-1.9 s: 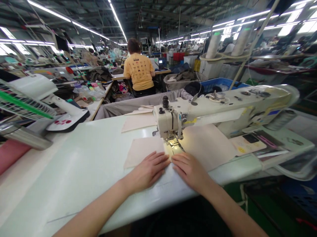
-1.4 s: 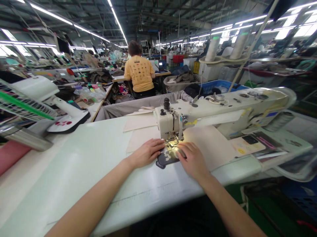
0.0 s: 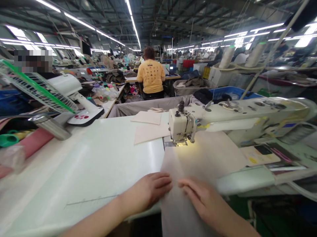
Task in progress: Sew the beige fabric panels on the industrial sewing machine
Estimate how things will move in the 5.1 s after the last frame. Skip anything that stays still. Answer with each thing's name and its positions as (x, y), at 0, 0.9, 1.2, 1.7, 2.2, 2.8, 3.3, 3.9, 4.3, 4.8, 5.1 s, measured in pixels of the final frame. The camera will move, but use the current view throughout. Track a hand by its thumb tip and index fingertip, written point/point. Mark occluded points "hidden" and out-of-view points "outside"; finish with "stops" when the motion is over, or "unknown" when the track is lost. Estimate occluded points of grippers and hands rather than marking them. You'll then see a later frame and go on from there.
beige fabric panel: (184, 188) (168, 169) (166, 169) (166, 170) (166, 170) (163, 171) (158, 161) (158, 160) (157, 159) (156, 144) (155, 140)
left hand: (164, 195)/(177, 188) (153, 166)/(147, 173) (150, 165)/(145, 171) (150, 165)/(145, 172) (149, 166)/(145, 172) (169, 171)/(174, 158) (172, 166)/(176, 153) (172, 164)/(176, 151) (173, 182)/(184, 176) (170, 159)/(177, 156) (169, 150)/(176, 146)
right hand: (188, 190)/(176, 188) (187, 168)/(187, 162) (183, 167)/(180, 167) (182, 167)/(180, 166) (183, 168)/(180, 167) (183, 170)/(179, 168) (179, 163)/(175, 156) (179, 162)/(175, 155) (186, 176)/(180, 171) (179, 157)/(177, 156) (180, 157)/(177, 154)

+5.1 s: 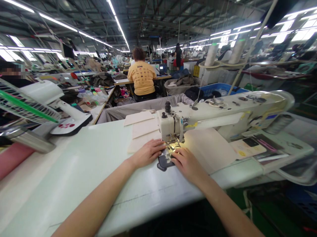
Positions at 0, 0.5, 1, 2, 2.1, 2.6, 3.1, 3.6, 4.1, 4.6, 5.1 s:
beige fabric panel: (146, 144) (142, 144) (142, 139) (155, 171) (156, 171) (152, 166) (153, 164) (149, 157) (145, 141) (143, 140) (142, 128)
left hand: (161, 152)/(169, 148) (159, 152)/(159, 141) (139, 143)/(141, 138) (160, 175)/(163, 162) (165, 174)/(168, 158) (162, 170)/(166, 154) (162, 170)/(167, 156) (162, 174)/(173, 167) (160, 154)/(167, 148) (160, 154)/(165, 147) (159, 150)/(158, 145)
right hand: (172, 159)/(170, 156) (176, 165)/(173, 162) (176, 169)/(174, 166) (173, 172)/(170, 161) (173, 173)/(171, 161) (170, 169)/(168, 159) (172, 175)/(171, 162) (174, 173)/(171, 165) (174, 158)/(171, 157) (185, 152)/(185, 153) (189, 152)/(189, 156)

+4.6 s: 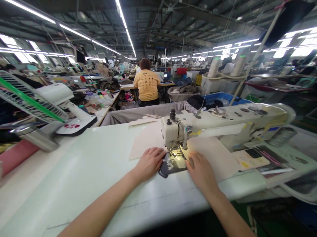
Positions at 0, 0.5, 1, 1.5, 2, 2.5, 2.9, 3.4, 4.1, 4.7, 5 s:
beige fabric panel: (146, 145) (146, 132) stops
beige fabric panel: (212, 157) (209, 157) (176, 198) (164, 173) (162, 177) (162, 177) (162, 178) (153, 172) (152, 169) (151, 161) (149, 152)
left hand: (162, 160)/(168, 152) (161, 156)/(161, 150) (153, 208)/(169, 202) (147, 178)/(147, 183) (145, 176)/(141, 182) (146, 176)/(141, 183) (145, 177)/(149, 165) (169, 176)/(173, 163) (168, 173)/(173, 162) (167, 181)/(176, 174) (165, 165)/(172, 161)
right hand: (188, 159)/(188, 160) (192, 160)/(191, 163) (197, 205)/(176, 192) (183, 177)/(182, 166) (182, 173)/(179, 175) (183, 175)/(180, 177) (183, 176)/(180, 179) (175, 171)/(169, 168) (174, 169)/(170, 167) (178, 175)/(173, 173) (174, 163)/(172, 165)

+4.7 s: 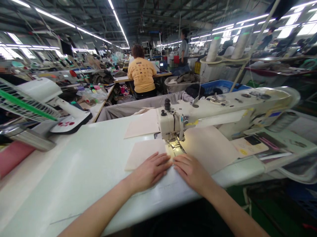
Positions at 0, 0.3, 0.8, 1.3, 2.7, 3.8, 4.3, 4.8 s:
beige fabric panel: (147, 155) (145, 146) (143, 144) (139, 145) (155, 171) (150, 163) (149, 163) (145, 148)
left hand: (165, 173)/(174, 165) (162, 157)/(169, 153) (162, 151)/(169, 146) (155, 152)/(159, 144) (161, 171)/(166, 161) (166, 164)/(169, 151) (166, 184)/(178, 175) (163, 162)/(170, 156)
right hand: (175, 166)/(171, 165) (171, 155)/(170, 157) (172, 161)/(169, 160) (175, 166)/(171, 164) (175, 172)/(169, 162) (170, 163)/(166, 156) (180, 180)/(174, 173) (172, 159)/(170, 158)

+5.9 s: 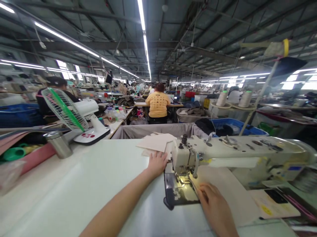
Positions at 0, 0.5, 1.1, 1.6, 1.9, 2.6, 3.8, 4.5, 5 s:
beige fabric panel: (153, 154) (158, 146) stops
beige fabric panel: (223, 194) (201, 218) (174, 223) (171, 208) (170, 209) (171, 208) (161, 196) (160, 192) (159, 172)
left hand: (166, 161)/(167, 155) outside/(195, 223) (151, 234)/(160, 229) (152, 206)/(147, 213) (151, 207)/(145, 217) (151, 205)/(146, 215) (176, 204)/(182, 190) (177, 232)/(188, 218) (173, 193)/(181, 188)

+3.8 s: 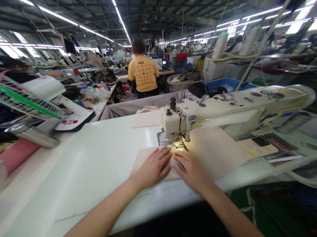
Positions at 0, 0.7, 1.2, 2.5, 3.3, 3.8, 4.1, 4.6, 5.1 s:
beige fabric panel: (155, 165) (153, 162) (150, 145) hidden (156, 167) (155, 164) (155, 162) (151, 151) (148, 140)
left hand: (170, 167)/(175, 155) (172, 187)/(182, 175) (167, 159)/(174, 154) unknown
right hand: (176, 164)/(172, 159) (183, 179)/(177, 172) (175, 157)/(173, 158) (179, 165)/(176, 159) (177, 165)/(173, 161) (176, 163)/(171, 157) (179, 170)/(175, 167) (177, 164)/(174, 163) (189, 150)/(190, 151)

